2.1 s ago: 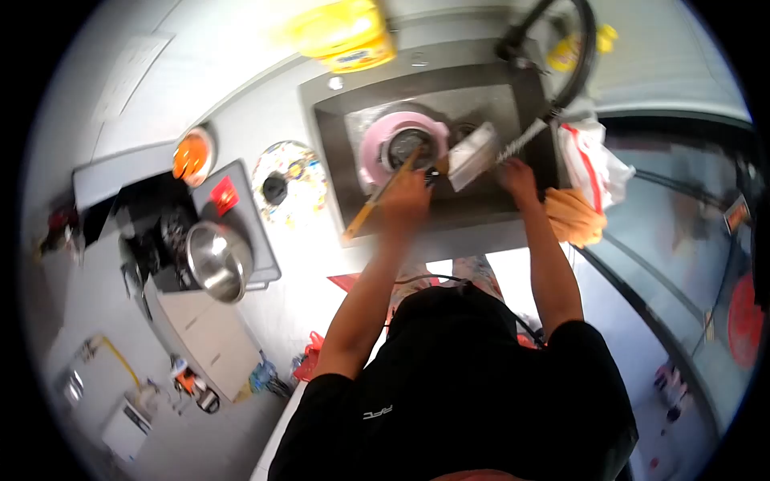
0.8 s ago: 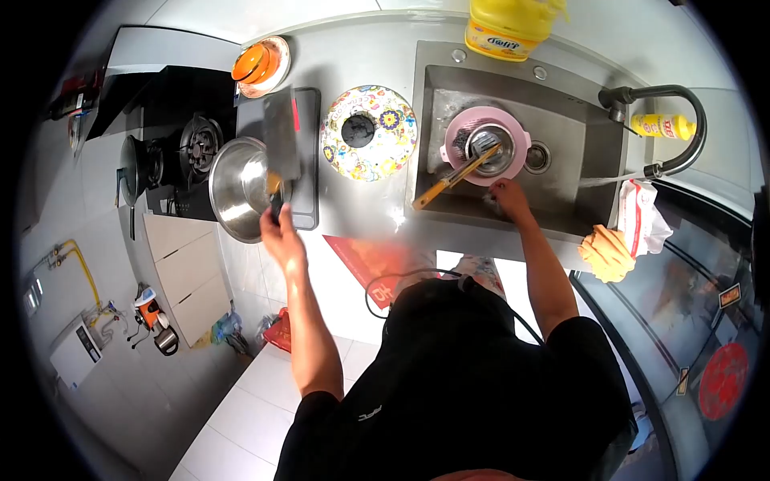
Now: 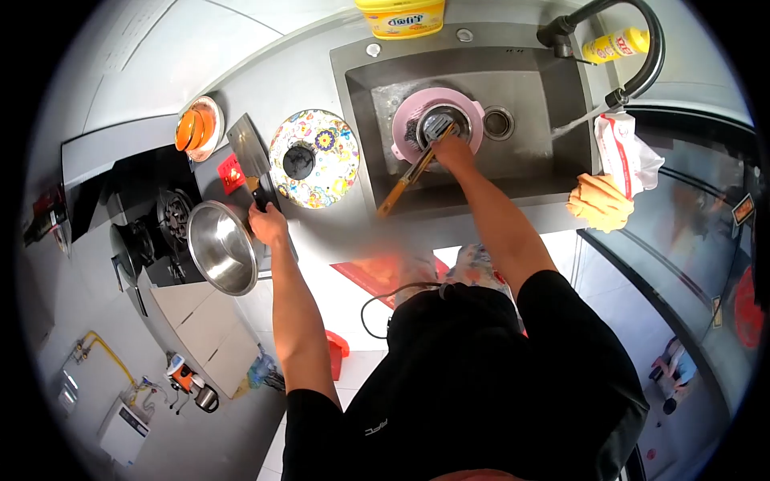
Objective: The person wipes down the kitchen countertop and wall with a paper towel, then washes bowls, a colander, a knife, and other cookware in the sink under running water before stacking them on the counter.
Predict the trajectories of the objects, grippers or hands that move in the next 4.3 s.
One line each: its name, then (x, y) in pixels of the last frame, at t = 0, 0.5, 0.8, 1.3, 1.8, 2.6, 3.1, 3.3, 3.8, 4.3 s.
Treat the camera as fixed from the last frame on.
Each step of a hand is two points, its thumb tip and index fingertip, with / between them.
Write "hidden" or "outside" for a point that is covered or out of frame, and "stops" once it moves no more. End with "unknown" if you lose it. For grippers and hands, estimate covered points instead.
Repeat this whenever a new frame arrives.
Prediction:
wooden chopsticks: (431, 153) (473, 155) (481, 165) (491, 148) (542, 143) (532, 158) (537, 156) (536, 156) (536, 160) (524, 154)
slotted spatula with wooden handle: (415, 170) (419, 162) (421, 163) (481, 149) (535, 147) (515, 160) (520, 162) (519, 161) (521, 164) (516, 156)
small gray dishcloth: (469, 175) (474, 170) (491, 174) (518, 163) (546, 153) (539, 126) (534, 125) (530, 124) (524, 142) (516, 162)
left hand: (268, 202)/(255, 204) (416, 178)/(408, 170) (421, 180)/(413, 175) (484, 180)/(477, 173) (532, 168)/(528, 159) (529, 173)/(530, 178) (533, 173)/(535, 182) (533, 169)/(536, 179) (533, 177)/(535, 185) (524, 169)/(524, 175)
right hand: (435, 143)/(444, 148) (474, 140)/(469, 148) (488, 147)/(484, 154) (485, 150)/(480, 157) (538, 149)/(546, 142) (533, 130)/(531, 125) (548, 126)/(542, 122) (540, 126)/(531, 125) (525, 136)/(523, 137) (515, 143)/(516, 144)

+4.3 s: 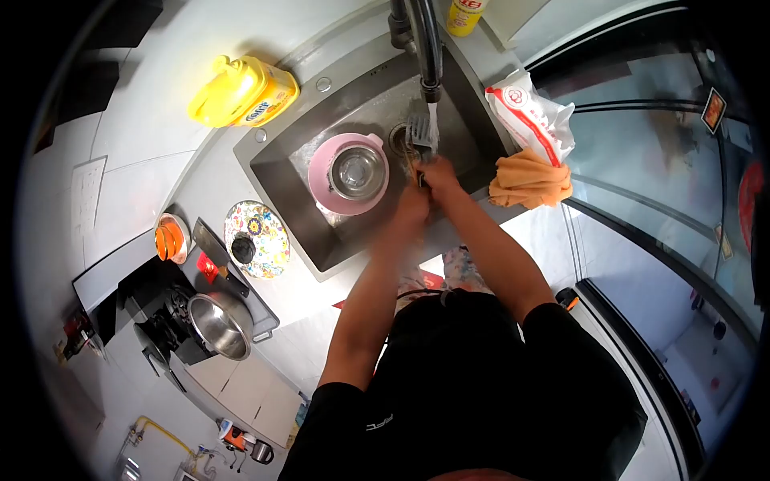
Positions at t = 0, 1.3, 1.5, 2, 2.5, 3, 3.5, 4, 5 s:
wooden chopsticks: (415, 172) (204, 278) (205, 272) (211, 263) (214, 259) (222, 263) stops
slotted spatula with wooden handle: (420, 172) (211, 279) (213, 275) (218, 272) (218, 269) (223, 278) stops
small steel bowl: (357, 171) (354, 168) (358, 166) (412, 149) (425, 156) (411, 159) (410, 151) (390, 163) (226, 316)
small gray dishcloth: (423, 177) hidden hidden (408, 196) (436, 182) (418, 197) (410, 192) (450, 171) hidden
left hand: (426, 184)/(429, 190) (220, 280)/(214, 281) (220, 277)/(209, 278) (227, 273)/(210, 275) (236, 270)/(211, 272) (302, 239)/(295, 231) (400, 171)/(397, 162) (364, 190)/(353, 162) (228, 331)/(229, 330)
right hand: (413, 161)/(419, 158) (350, 197)/(356, 187) (352, 201)/(355, 195) (398, 181)/(407, 180) (430, 159)/(431, 160) (412, 183)/(422, 184) (415, 188)/(414, 182) (447, 156)/(444, 147) (390, 169)/(391, 168)

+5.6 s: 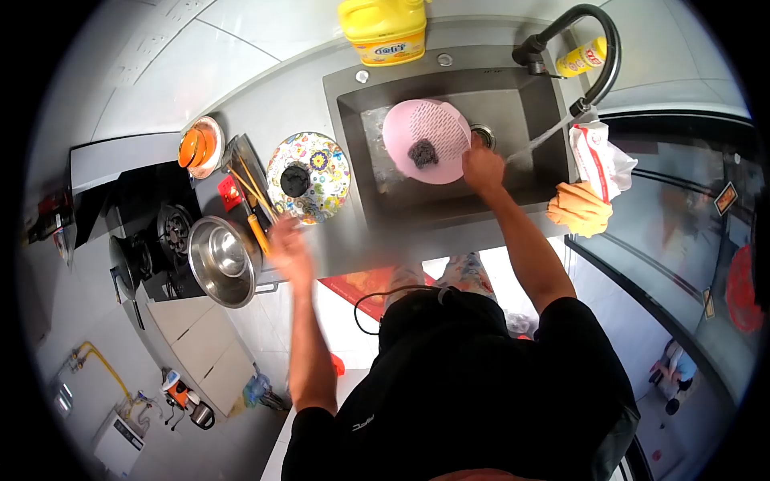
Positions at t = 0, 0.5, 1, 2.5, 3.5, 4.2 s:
pink plastic colander: (427, 141) (491, 156) (522, 149) (513, 145) (517, 143) (494, 136)
steel wool scrubber: (422, 153) (430, 147) (437, 142) (403, 168) stops
left hand: (292, 229)/(290, 216) (464, 172)/(460, 168) (458, 143)/(451, 138) (480, 142)/(487, 137) (520, 183)/(524, 173) (467, 161)/(446, 138)
right hand: (468, 153)/(474, 137) (517, 180)/(513, 179) (542, 170)/(541, 168) (527, 155)/(532, 140) (531, 164)/(533, 157) (521, 156)/(516, 161)

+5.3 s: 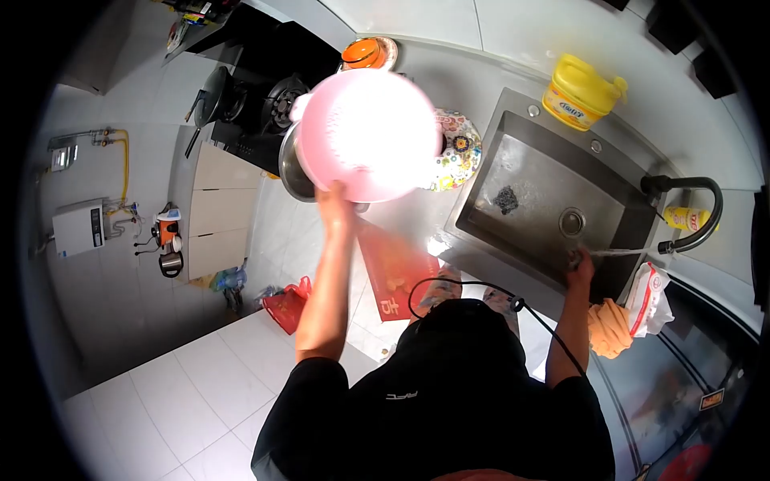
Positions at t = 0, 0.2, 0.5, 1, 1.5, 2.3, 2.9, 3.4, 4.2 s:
small steel bowl: (327, 151) (327, 151) (327, 151) (327, 151) (324, 149) (282, 157) (320, 152) (320, 152) hidden
pink plastic colander: (367, 135) (299, 151) (287, 154) (268, 176) (266, 181) (297, 163) (315, 158) (313, 156) hidden
floral lid with black knob: (454, 150) (454, 150) (454, 150) (454, 150) (454, 150) (454, 150) (439, 149) (446, 158) (319, 161)
small gray dishcloth: (574, 257) (572, 258) (568, 254) hidden hidden hidden hidden hidden (530, 237)
left hand: (341, 183)/(338, 170) (288, 188)/(290, 179) (280, 188)/(285, 185) (266, 209)/(270, 202) (252, 211)/(258, 209) (266, 179)/(272, 180) (292, 178)/(284, 171) (293, 181)/(281, 170) (275, 192)/(280, 189)
right hand: (582, 247)/(580, 247) (580, 245)/(577, 245) (573, 242)/(572, 242) (447, 167)/(448, 159) (323, 166)/(322, 164) (288, 172)/(285, 170) (410, 148)/(409, 125) (421, 155)/(422, 131) (292, 169)/(289, 148)

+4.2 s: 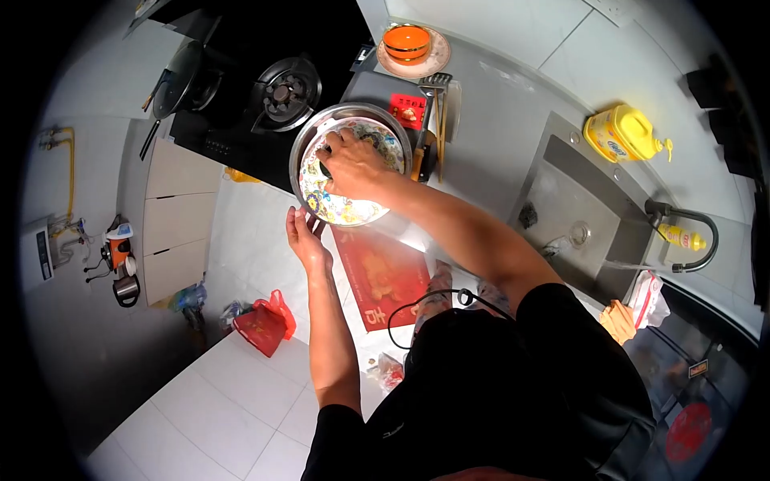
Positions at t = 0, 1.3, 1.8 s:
wooden chopsticks: (440, 129) (586, 147) hidden
left hand: (296, 213)/(295, 207) (421, 221)/(426, 228) (452, 233)/(454, 239)
right hand: (333, 184)/(325, 154) (555, 166)/(552, 168) unknown

